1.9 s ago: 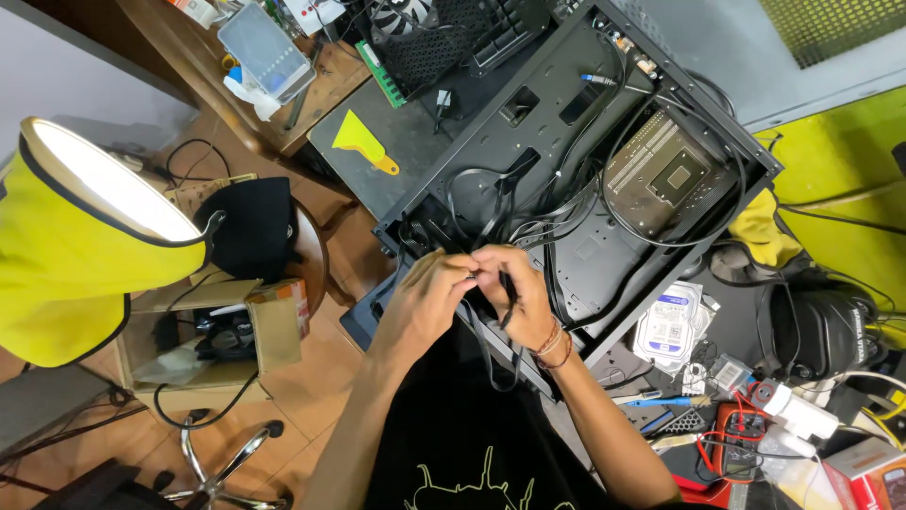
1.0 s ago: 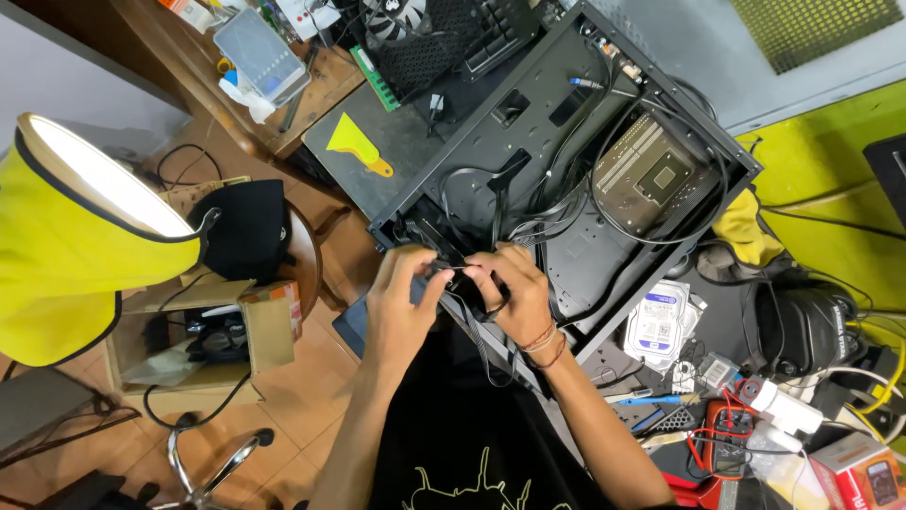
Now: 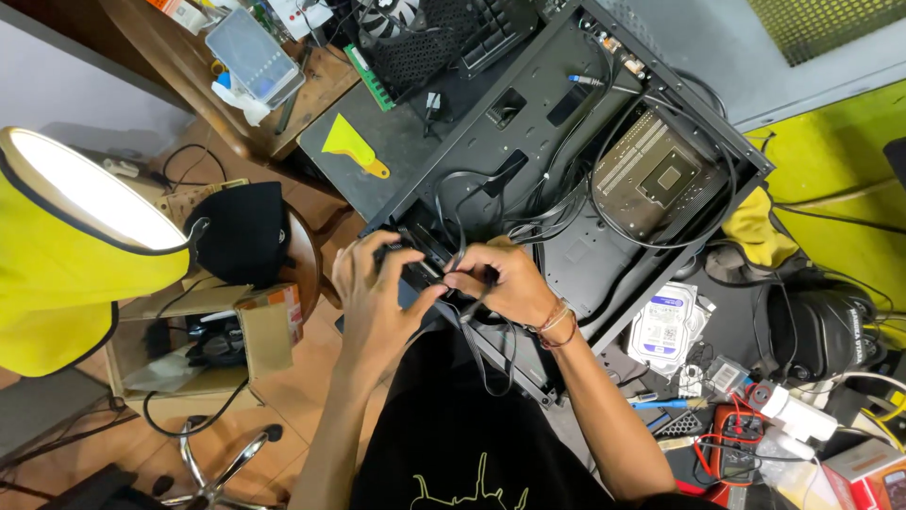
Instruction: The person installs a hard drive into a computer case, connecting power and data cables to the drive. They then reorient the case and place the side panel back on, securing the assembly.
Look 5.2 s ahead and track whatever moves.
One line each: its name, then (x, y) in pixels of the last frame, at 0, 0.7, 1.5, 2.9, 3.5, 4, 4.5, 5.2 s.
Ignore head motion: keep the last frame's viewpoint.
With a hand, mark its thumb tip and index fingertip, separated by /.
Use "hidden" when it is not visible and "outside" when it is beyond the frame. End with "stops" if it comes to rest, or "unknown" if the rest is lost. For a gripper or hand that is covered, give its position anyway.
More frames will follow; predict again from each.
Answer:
black SATA power cable: (436, 275) (377, 292) (373, 284) (401, 278) (416, 277) (411, 275) (415, 279) (349, 288)
open black computer case: (573, 198) (569, 199) (568, 190) (563, 195) (567, 199) (567, 200) (564, 202) (554, 212)
left hand: (442, 287)/(419, 266) (380, 276)/(382, 276) (381, 255)/(390, 252) (383, 277)/(398, 272) (419, 266)/(411, 248) (416, 260)/(410, 251) (413, 264)/(411, 244) (479, 335)/(492, 317)
right hand: (443, 280)/(451, 281) (424, 283)/(435, 273) (435, 284)/(442, 277) (416, 276)/(425, 266) (427, 274)/(430, 279) (423, 277)/(427, 280) (423, 277)/(431, 277) (472, 331)/(473, 292)

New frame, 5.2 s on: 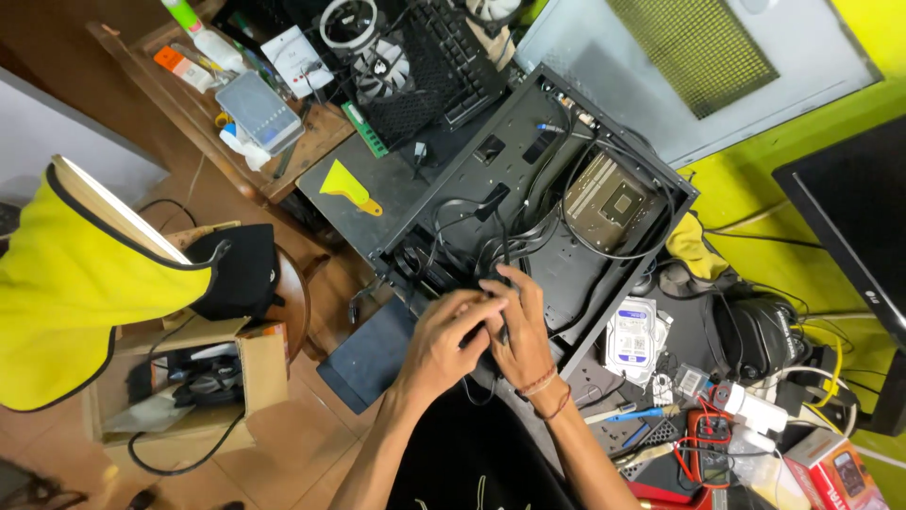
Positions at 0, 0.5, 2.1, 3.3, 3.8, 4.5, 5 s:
black SATA data cable: (488, 305) (498, 322) (540, 344) (539, 342) (536, 345) (541, 334) (547, 336)
left hand: (490, 323)/(503, 301) (494, 342)/(507, 321) unknown
right hand: (488, 313)/(483, 284) (498, 324)/(498, 298) (534, 346)/(543, 330) (531, 349)/(542, 335) (534, 361)/(552, 335) (543, 348)/(544, 330) (579, 345)/(557, 322)

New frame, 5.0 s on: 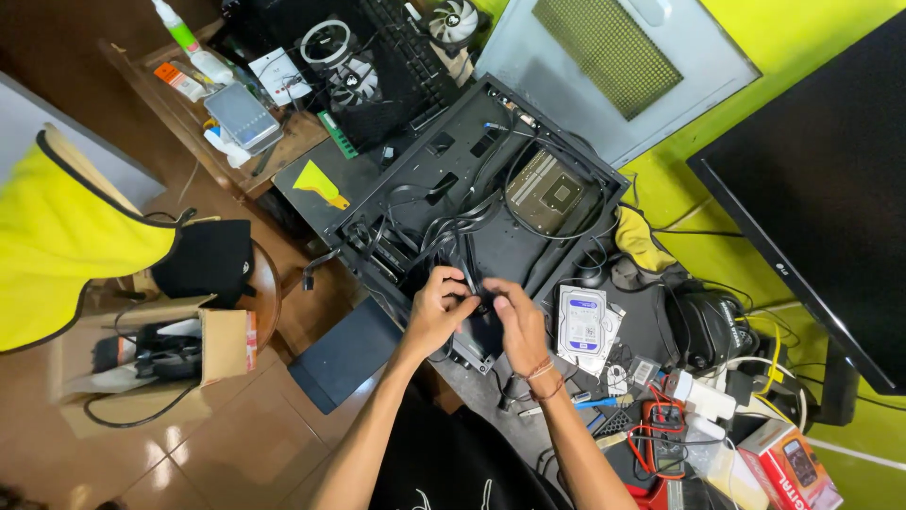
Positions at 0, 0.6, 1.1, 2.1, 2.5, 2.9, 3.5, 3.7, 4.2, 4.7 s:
3.5-inch hard drive with blue label and green circuit board: (580, 320) (580, 320) (580, 320) (586, 308) (583, 304) (609, 296) (560, 270) (551, 265) (528, 245) (520, 298)
black SATA data cable: (477, 292) (484, 305) (484, 307) (551, 281) (515, 269) (501, 277) (476, 269) (480, 277) (468, 260) (478, 245)
left hand: (477, 302)/(463, 280) (477, 299)/(465, 291) (476, 299)/(467, 293) (551, 289)/(551, 271) (524, 281)/(526, 257) (497, 284)/(508, 266) (471, 270)/(477, 264) (476, 282)/(482, 270) (474, 262)/(477, 264) (476, 246)/(481, 241)
right hand: (502, 296)/(486, 279) (493, 307)/(499, 291) (487, 309)/(498, 291) (565, 332)/(608, 317) (556, 325)/(606, 300) (604, 298)/(620, 279) (595, 260)/(551, 255) (585, 258)/(554, 254) (595, 263)/(535, 249) (551, 242)/(539, 264)

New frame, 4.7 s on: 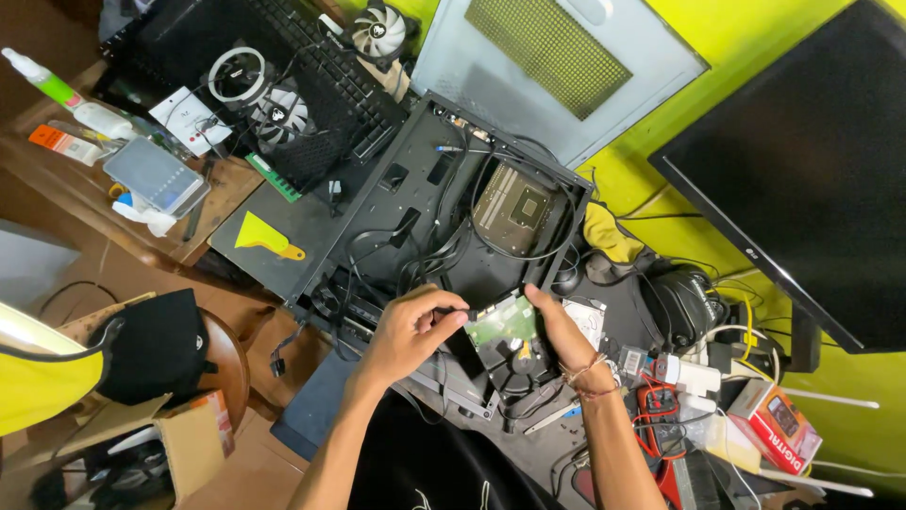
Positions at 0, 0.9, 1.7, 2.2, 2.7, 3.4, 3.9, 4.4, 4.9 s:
3.5-inch hard drive with blue label and green circuit board: (512, 344) (512, 359) (506, 359) (500, 353) (502, 351) (503, 356) (507, 367) (508, 370) (508, 363)
black SATA power cable: (278, 358) (278, 358) (278, 358) (278, 358) (278, 358) (278, 358) (278, 358) (278, 358) (307, 355)
black SATA data cable: (464, 315) (474, 323) (462, 324) (453, 319) (460, 318) (462, 323) (465, 329) (433, 309) (433, 309)
left hand: (463, 317)/(467, 308) (472, 325)/(472, 333) (464, 320)/(457, 330) (462, 324)/(459, 331) (471, 319)/(462, 329) (463, 323)/(456, 332) (466, 330)/(466, 333) (478, 328)/(485, 279) (317, 363)/(313, 339)
right hand: (534, 281)/(523, 298) (518, 307)/(505, 329) (507, 303)/(504, 332) (501, 298)/(498, 328) (508, 300)/(502, 328) (505, 306)/(497, 334) (504, 308)/(500, 335) (496, 295)/(497, 322) (517, 305)/(516, 323)

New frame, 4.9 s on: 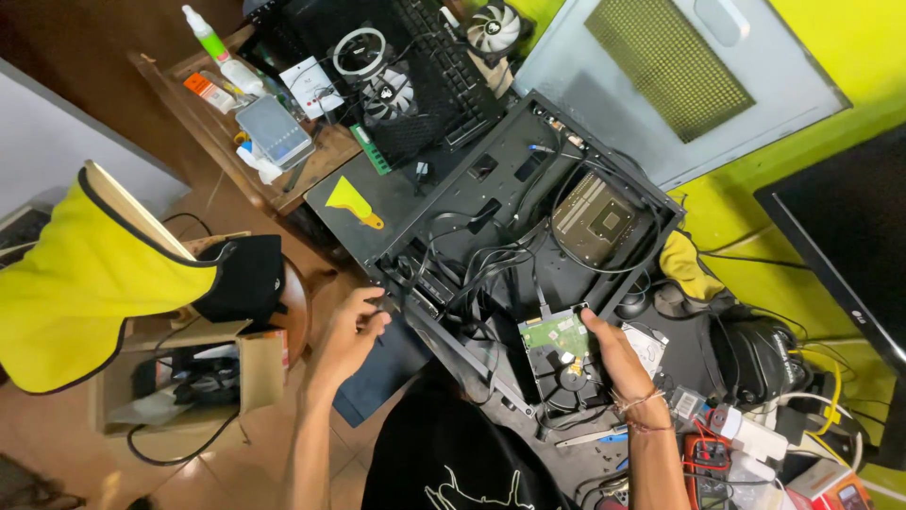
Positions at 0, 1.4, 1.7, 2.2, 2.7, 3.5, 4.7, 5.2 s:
3.5-inch hard drive with blue label and green circuit board: (563, 361) (530, 355) (526, 349) (525, 343) (522, 343) (523, 348) (520, 345) (506, 347)
black SATA power cable: (374, 312) (372, 283) (383, 268) (380, 259) (401, 246) (419, 252) (369, 289) (405, 305)
left hand: (385, 318)/(385, 296) (376, 274)/(385, 272) (407, 267)/(384, 290) (392, 259)/(388, 253) (411, 268)/(404, 262) (409, 263)/(406, 263) (368, 296)/(348, 266) (416, 317)/(414, 302)
right hand: (582, 308)/(576, 327) (550, 306)/(533, 314) (547, 301)/(531, 311) (548, 295)/(531, 306) (542, 295)/(524, 308) (548, 299)/(530, 311) (542, 297)/(526, 315) (519, 297)/(506, 318)

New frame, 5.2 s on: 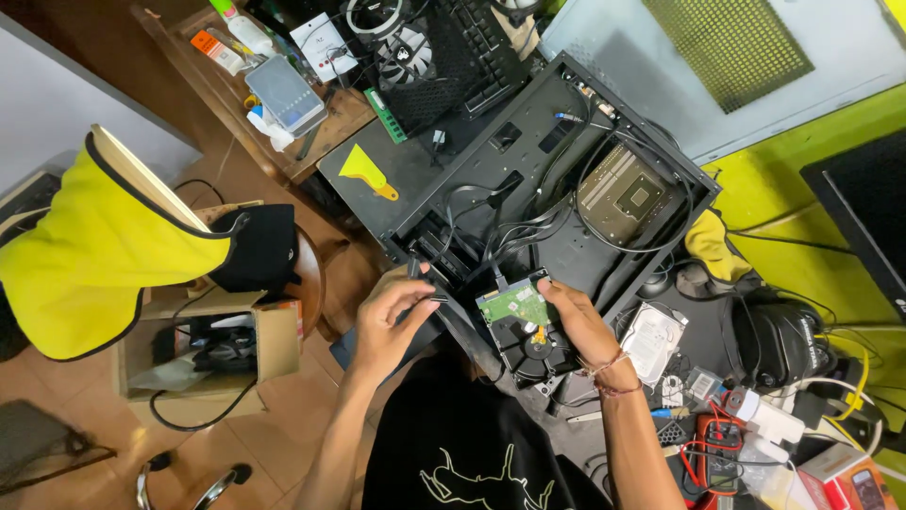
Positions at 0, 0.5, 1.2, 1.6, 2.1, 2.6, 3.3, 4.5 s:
3.5-inch hard drive with blue label and green circuit board: (527, 330) (522, 335) (531, 344) (533, 346) (527, 349) stops
black SATA power cable: (425, 286) (456, 297) (470, 305) (480, 307) (477, 311) (479, 315) (473, 309) (480, 305)
left hand: (436, 299)/(434, 283) (458, 301)/(466, 283) (475, 319)/(476, 298) (483, 320)/(483, 296) (477, 324)/(483, 303) (481, 326)/(482, 305) (471, 320)/(476, 304) (479, 319)/(483, 303)
right hand: (542, 279)/(527, 301) (542, 285)/(526, 302) (547, 291)/(529, 306) (554, 296)/(536, 311) (538, 294)/(520, 306) (534, 293)/(517, 307) (523, 291)/(512, 317) (531, 286)/(524, 317)

